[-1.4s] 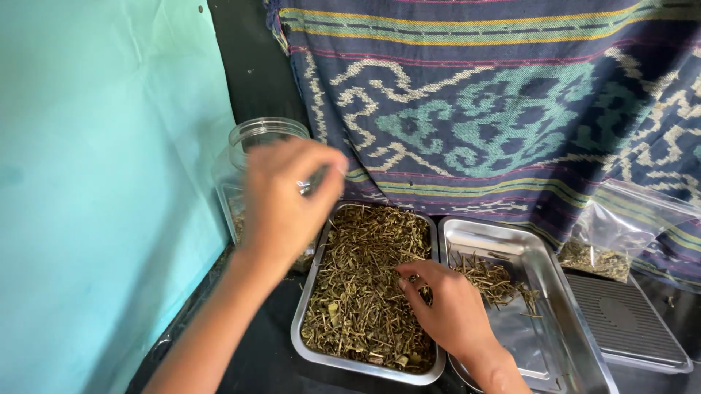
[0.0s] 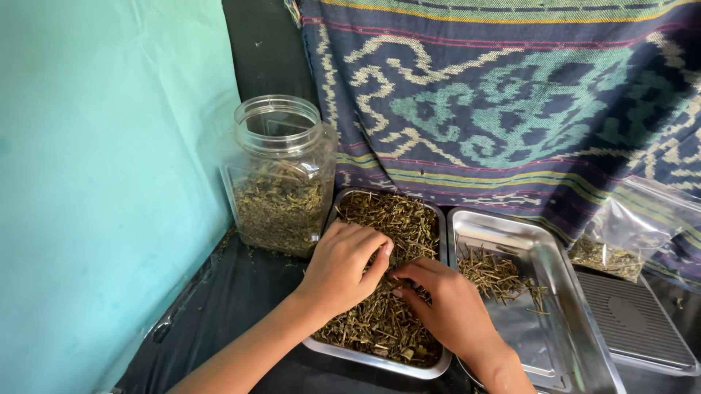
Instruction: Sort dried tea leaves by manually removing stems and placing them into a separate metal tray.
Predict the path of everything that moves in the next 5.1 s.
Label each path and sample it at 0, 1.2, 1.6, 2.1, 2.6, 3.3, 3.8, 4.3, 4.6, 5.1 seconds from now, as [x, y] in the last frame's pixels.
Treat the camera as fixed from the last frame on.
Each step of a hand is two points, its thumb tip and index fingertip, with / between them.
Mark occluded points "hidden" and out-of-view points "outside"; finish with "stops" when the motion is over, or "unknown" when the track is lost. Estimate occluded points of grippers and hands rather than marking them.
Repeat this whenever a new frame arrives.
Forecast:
thin dried tea stem: [392, 278] [406, 267] [418, 266] hidden hidden hidden hidden hidden hidden hidden
left hand: [388, 248]/[388, 253] [396, 270]/[398, 261] [406, 306]/[388, 284] [398, 284]/[395, 279] [406, 281]/[405, 272] [387, 251]/[384, 248] [387, 252]/[384, 250] [395, 258]/[387, 264] [388, 251]/[384, 254] [405, 271]/[400, 267]
right hand: [395, 293]/[392, 278] [425, 280]/[411, 266] [430, 272]/[418, 264] [515, 251]/[506, 238] [419, 273]/[416, 272] [400, 293]/[396, 283] [386, 301]/[387, 298] [412, 277]/[410, 271] [391, 308]/[387, 295] [414, 280]/[411, 272]

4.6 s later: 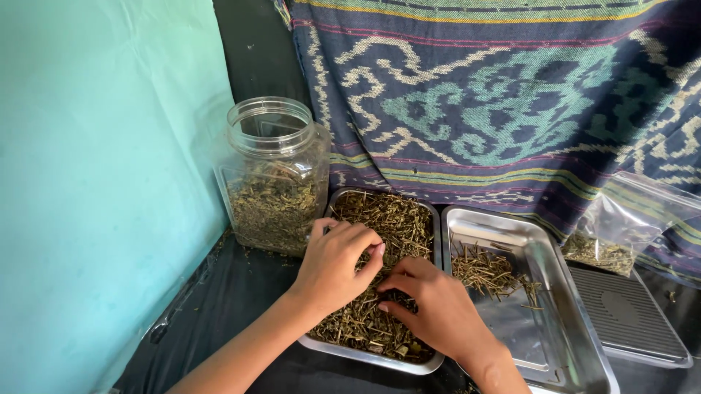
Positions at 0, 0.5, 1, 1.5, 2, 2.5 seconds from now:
thin dried tea stem: hidden [401, 266] [402, 260] [406, 261] [481, 236] hidden
left hand: [381, 248]/[377, 251] [398, 267]/[393, 263] [397, 265]/[390, 259] [398, 267]/[393, 260] [383, 250]/[378, 246] [386, 256]/[384, 252]
right hand: [385, 304]/[381, 291] [406, 276]/[404, 268] [413, 267]/[410, 258] [415, 265]/[412, 257] [486, 238]/[485, 231] [414, 286]/[412, 282]

